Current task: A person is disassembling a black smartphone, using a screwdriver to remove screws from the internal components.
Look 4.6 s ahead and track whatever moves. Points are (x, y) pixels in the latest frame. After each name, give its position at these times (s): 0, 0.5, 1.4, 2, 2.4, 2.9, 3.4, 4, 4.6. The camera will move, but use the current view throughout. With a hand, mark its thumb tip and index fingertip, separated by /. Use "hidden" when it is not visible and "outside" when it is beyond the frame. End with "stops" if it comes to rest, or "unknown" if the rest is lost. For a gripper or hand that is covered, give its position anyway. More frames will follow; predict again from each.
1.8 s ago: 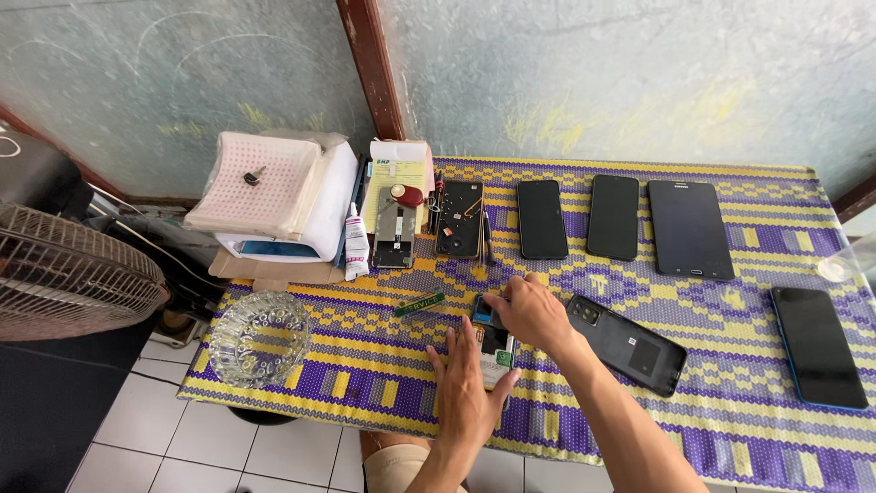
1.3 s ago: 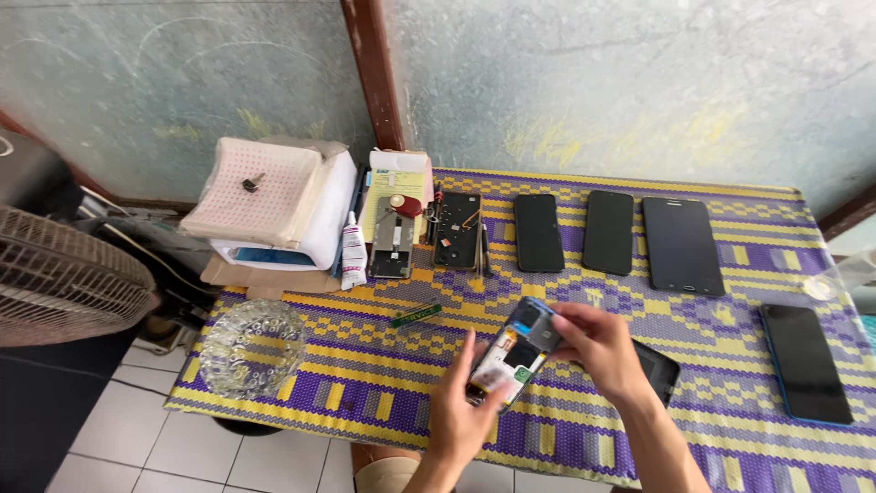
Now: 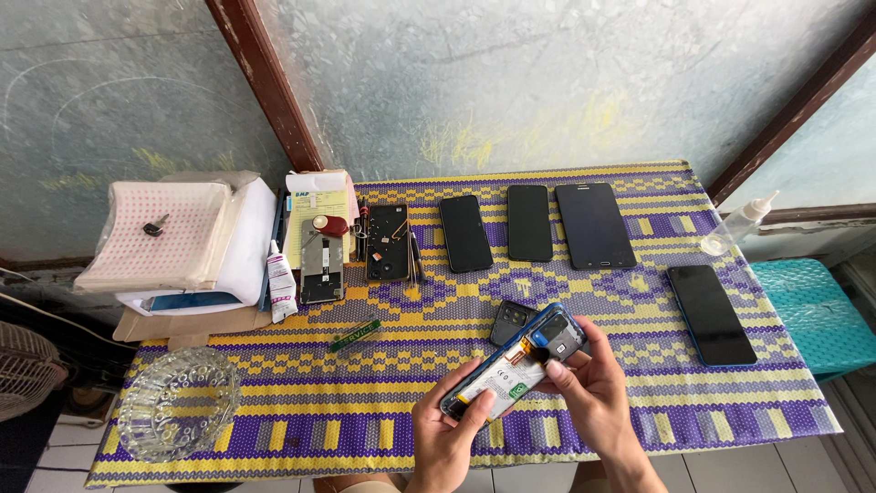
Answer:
opened blue-edged smartphone with exposed battery: (513, 364) (513, 366) (466, 400) (444, 387) (444, 387) (444, 388) (443, 394) (506, 384) (518, 392)
thin metal screwdriver tool: (409, 259) (409, 259) (409, 259) (409, 259) (414, 253) (412, 256) (423, 262) (531, 357) (540, 354)
left hand: (488, 404)/(482, 367) (487, 403)/(481, 367) (463, 394)/(484, 374) (438, 378)/(456, 358) (437, 377)/(454, 356) (437, 378)/(459, 357) (438, 392)/(451, 361) (511, 383)/(499, 334) (528, 378)/(517, 345)
right hand: (551, 375)/(564, 328) (570, 359)/(569, 325) (499, 319)/(495, 325) (425, 269)/(415, 277) (423, 287)/(426, 284) (430, 293)/(416, 285) (427, 269)/(432, 263) (542, 370)/(532, 339) (549, 373)/(543, 338)

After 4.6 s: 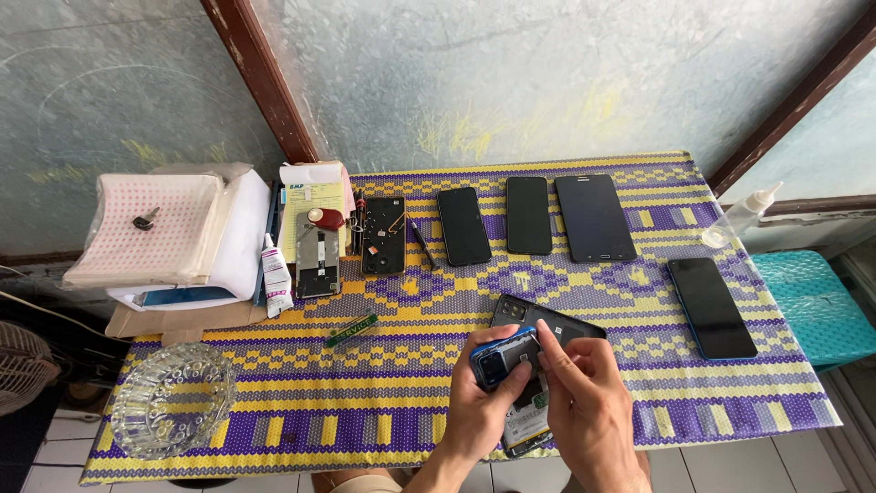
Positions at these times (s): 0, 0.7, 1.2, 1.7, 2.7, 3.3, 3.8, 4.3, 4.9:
opened blue-edged smartphone with exposed battery: (517, 388) (511, 384) (508, 383) (503, 359) (475, 289) (472, 299) stops
left hand: (527, 374)/(516, 340) (528, 360)/(518, 342) (522, 358)/(515, 340) (517, 335)/(512, 320) (484, 265)/(481, 252) (476, 270)/(475, 257) (485, 272)/(486, 259) (486, 276)/(487, 264) (485, 278)/(483, 265)
right hand: (548, 369)/(543, 334) (553, 380)/(535, 335) (551, 370)/(525, 333) (539, 357)/(522, 313) (501, 278)/(481, 247) (510, 291)/(478, 255) (512, 289)/(487, 256) (509, 296)/(493, 263) (511, 296)/(489, 258)

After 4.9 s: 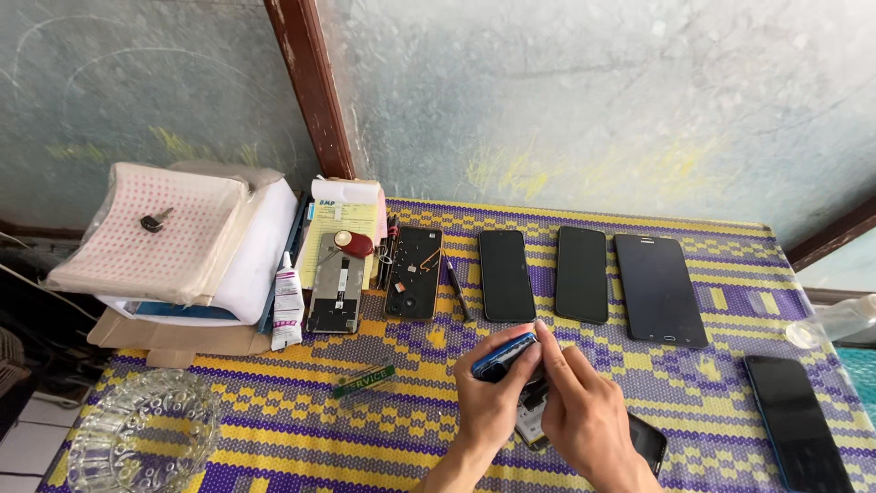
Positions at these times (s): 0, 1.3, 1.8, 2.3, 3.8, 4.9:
right hand: (562, 380)/(542, 330) (560, 382)/(545, 330) (567, 387)/(536, 337) (568, 385)/(539, 335) (571, 395)/(540, 337) (569, 389)/(545, 348)

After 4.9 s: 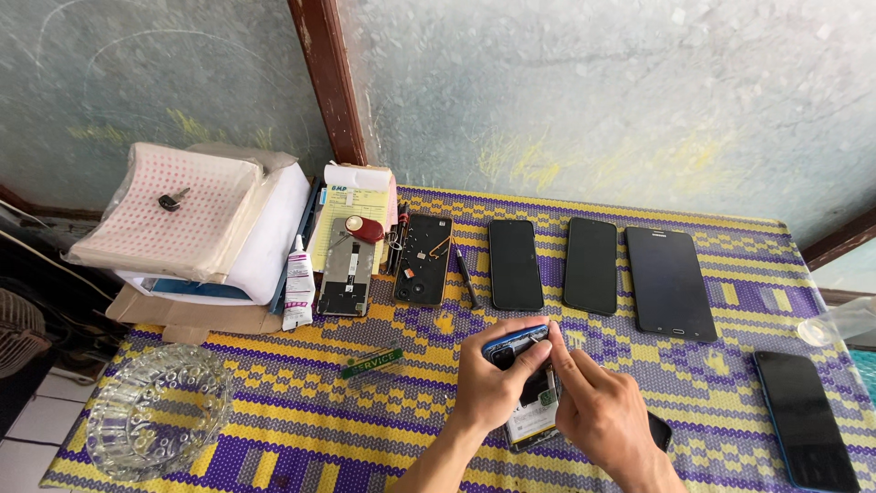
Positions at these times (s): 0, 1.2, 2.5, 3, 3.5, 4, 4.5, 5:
right hand: (575, 376)/(552, 335) (571, 378)/(555, 336) (572, 379)/(553, 329) (562, 370)/(553, 329) (564, 377)/(550, 334) (567, 383)/(550, 342) (568, 382)/(549, 345) (564, 388)/(546, 354)

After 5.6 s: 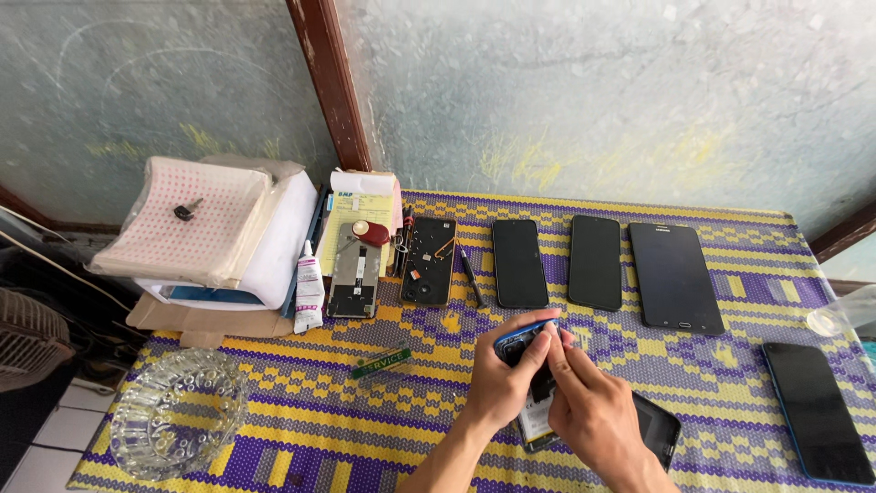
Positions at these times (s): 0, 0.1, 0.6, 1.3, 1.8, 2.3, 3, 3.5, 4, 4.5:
opened blue-edged smartphone with exposed battery: (534, 383) (532, 383) (531, 380) (535, 380) (536, 380) (537, 382) (536, 381) (539, 403) (535, 412) (536, 412)
left hand: (551, 343)/(563, 320) (549, 343)/(560, 323) (549, 341)/(559, 323) (554, 344)/(561, 322) (556, 351)/(563, 328) (558, 351)/(567, 327) (571, 365)/(558, 313) (584, 402)/(571, 312) stops
right hand: (566, 375)/(549, 339) (575, 386)/(546, 343) (568, 376)/(547, 337) (568, 373)/(549, 339) (575, 377)/(553, 343) (569, 379)/(551, 347) (571, 364)/(559, 346) (550, 369)/(546, 352) (564, 364)/(562, 359) (582, 355)/(572, 365)

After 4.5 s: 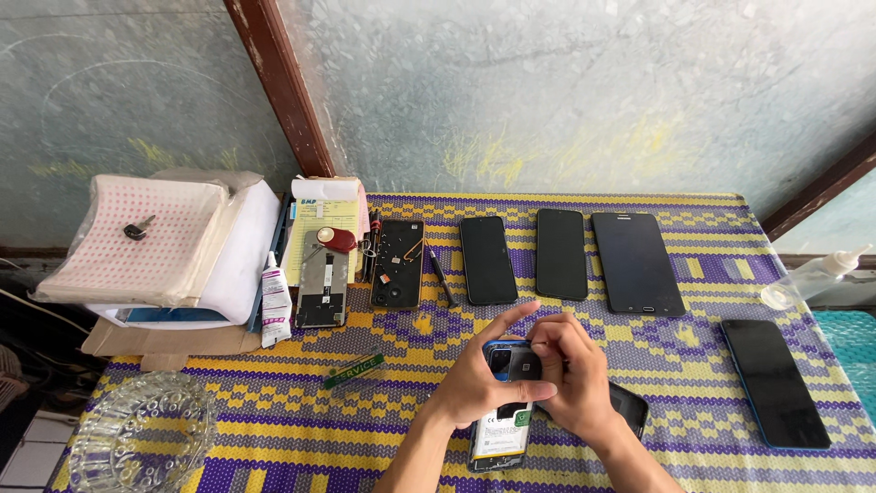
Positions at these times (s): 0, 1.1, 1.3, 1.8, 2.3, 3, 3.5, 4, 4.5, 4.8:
opened blue-edged smartphone with exposed battery: (505, 405) (498, 380) (502, 391) (513, 381) (502, 357) (495, 357) (495, 366) (498, 362) (498, 368) (499, 371)
thin metal screwdriver tool: hidden (147, 450) (190, 433) (535, 317) (521, 327) stops
left hand: (550, 398)/(542, 314) (517, 332)/(532, 312) (523, 342)/(537, 319) (538, 364)/(531, 314) (513, 331)/(517, 301) (511, 333)/(517, 309) stops
right hand: (547, 346)/(539, 356) (153, 467)/(150, 443) (189, 450)/(187, 429) (550, 343)/(532, 301) (536, 368)/(515, 332) (526, 364)/(513, 335) (529, 367)/(506, 337) (524, 366)/(507, 333) (529, 364)/(507, 330) (533, 368)/(506, 333)

